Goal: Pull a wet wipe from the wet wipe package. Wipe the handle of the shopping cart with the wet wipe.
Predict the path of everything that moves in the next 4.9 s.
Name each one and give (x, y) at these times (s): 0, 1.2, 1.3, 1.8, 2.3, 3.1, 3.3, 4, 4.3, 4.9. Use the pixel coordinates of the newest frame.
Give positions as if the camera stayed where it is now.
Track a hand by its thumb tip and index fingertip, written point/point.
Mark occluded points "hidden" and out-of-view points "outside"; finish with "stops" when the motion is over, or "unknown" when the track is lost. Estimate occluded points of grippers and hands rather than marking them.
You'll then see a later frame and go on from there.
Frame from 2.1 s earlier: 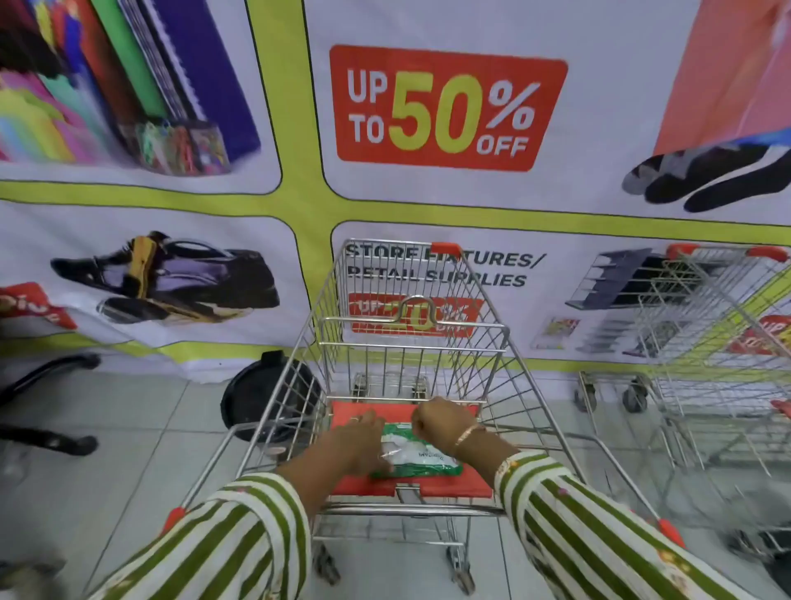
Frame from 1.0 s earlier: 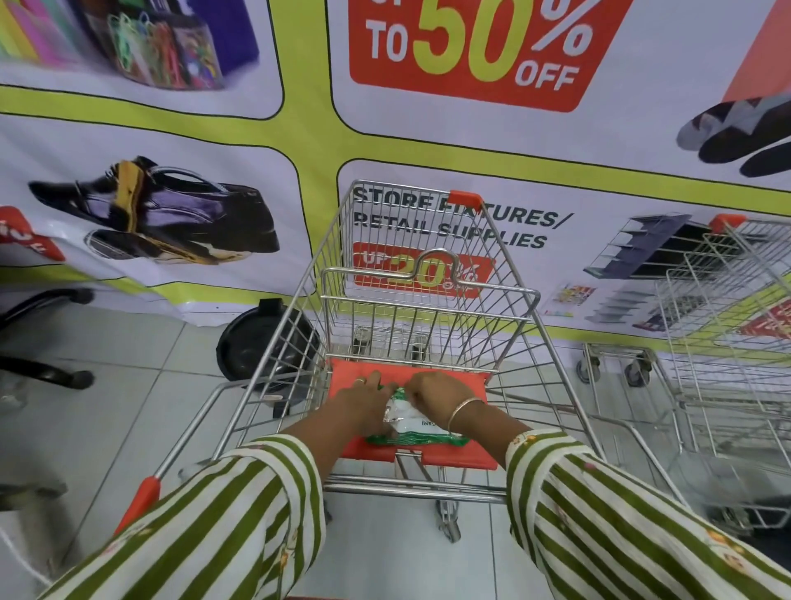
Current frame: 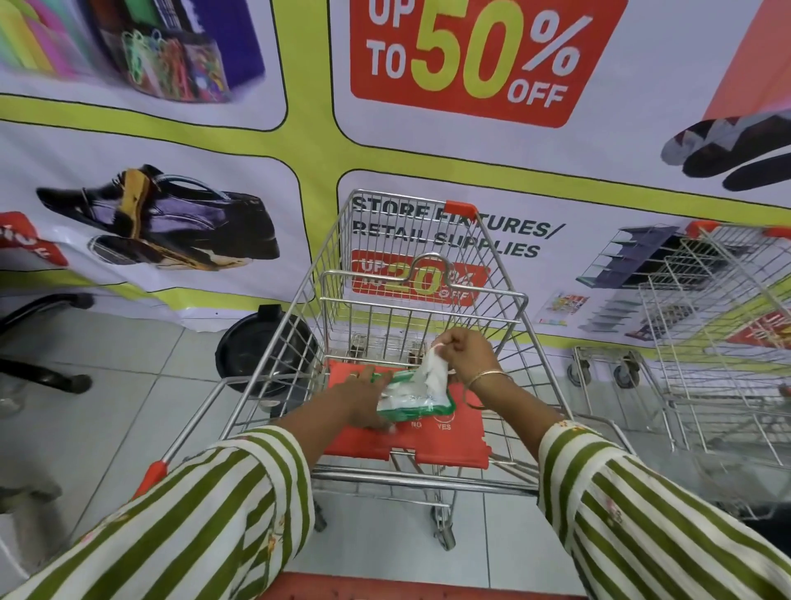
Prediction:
white wet wipe: (431, 369) (432, 384) (445, 419) (311, 567) (323, 567) (406, 566) (529, 576) (432, 563) (425, 566) (566, 594)
left hand: (396, 431)/(392, 369) (411, 377)/(436, 383) (400, 395)/(435, 413) (232, 567)/(249, 525) (237, 562)/(251, 509) (335, 561)/(322, 479) (336, 562)/(326, 484) (340, 561)/(331, 486) (335, 555)/(321, 480) (332, 554)/(323, 493)
right hand: (443, 350)/(434, 351) (439, 397)/(421, 362) (463, 408)/(438, 377) outside/(269, 594) outside/(333, 563) outside/(405, 561) outside/(511, 563) outside/(432, 577) outside/(399, 576) outside/(540, 573)

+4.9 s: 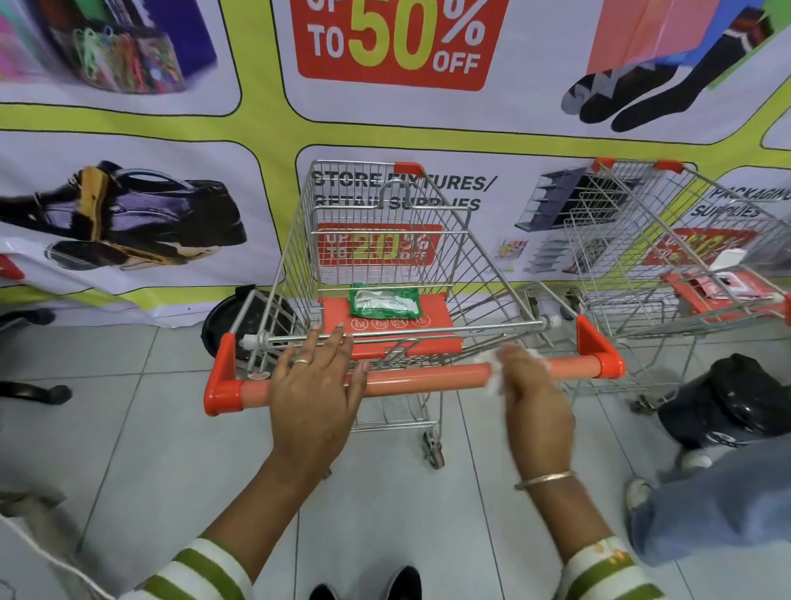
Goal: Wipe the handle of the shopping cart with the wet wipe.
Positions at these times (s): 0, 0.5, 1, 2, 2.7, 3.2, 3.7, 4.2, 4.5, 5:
white wet wipe: (513, 366) (526, 367) (494, 363) (531, 364) (562, 360) (536, 361) (510, 365) (498, 363) (405, 372) (368, 376)
left hand: (361, 360)/(344, 343) (358, 359)/(340, 336) (408, 354)/(393, 319) (401, 361)/(390, 344) (399, 359)/(389, 339) (391, 350)/(365, 317) (377, 357)/(359, 326) (378, 357)/(355, 318) (373, 355)/(353, 317) (324, 351)/(312, 319)
right hand: (510, 379)/(496, 359) (502, 380)/(484, 360) (515, 406)/(488, 360) (529, 381)/(524, 356) (565, 381)/(541, 355) (547, 395)/(526, 363) (515, 391)/(498, 362) (503, 392)/(495, 364) (417, 402)/(403, 369) (358, 396)/(344, 373)

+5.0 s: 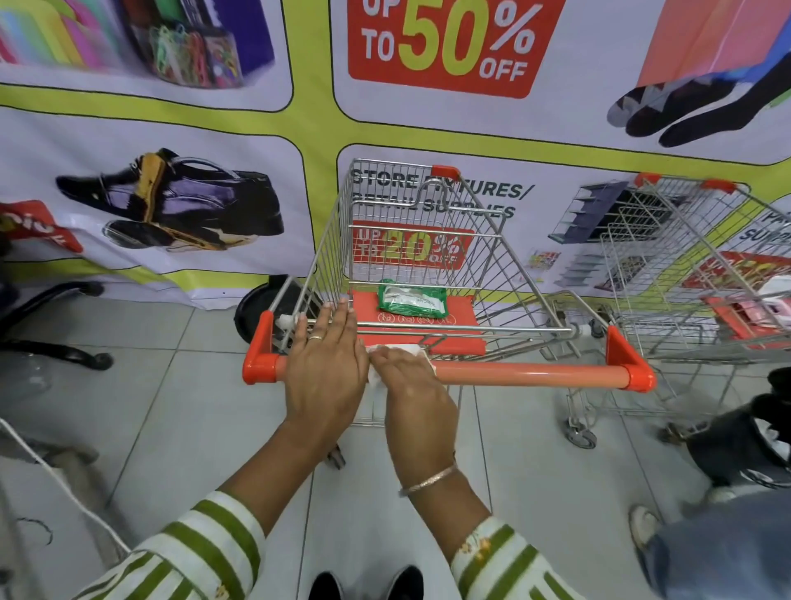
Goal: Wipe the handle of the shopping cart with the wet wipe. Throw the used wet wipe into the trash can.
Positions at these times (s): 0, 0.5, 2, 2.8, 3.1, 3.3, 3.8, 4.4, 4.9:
white wet wipe: (398, 361) (431, 363) (501, 369) (416, 360) (437, 294) (444, 277) (440, 264) (272, 155) (212, 141)
left hand: (358, 334)/(348, 304) (363, 341)/(354, 319) (364, 340)/(357, 329) (363, 336)/(358, 313) (395, 284)/(411, 293) (422, 281)/(433, 283) (418, 246)/(418, 246) (261, 159)/(251, 140) (199, 141)/(196, 130)
right hand: (387, 380)/(376, 357) (423, 392)/(417, 363) (491, 369)/(483, 360) (430, 361)/(408, 361) (449, 300)/(443, 280) (450, 288)/(448, 265) (452, 246)/(431, 247) (291, 167)/(283, 146) (224, 147)/(214, 132)

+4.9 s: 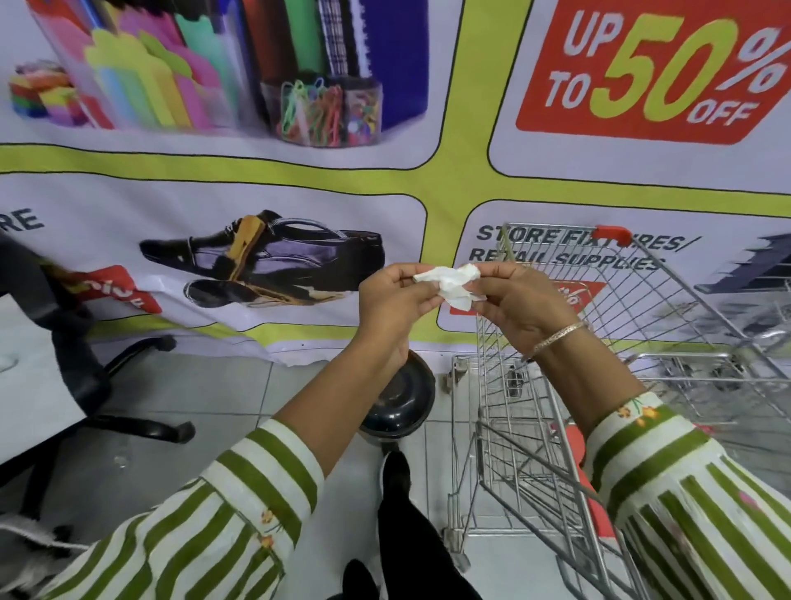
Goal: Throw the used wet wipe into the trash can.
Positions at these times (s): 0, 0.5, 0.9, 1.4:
white wet wipe: (452, 283) (401, 282) (394, 355) (382, 370)
left hand: (434, 283)/(434, 270) (391, 287)/(383, 279) (387, 363)/(385, 354) (370, 375)/(367, 384)
right hand: (460, 286)/(458, 272) (415, 289)/(412, 275) (404, 365)/(400, 356) (413, 376)/(416, 377)

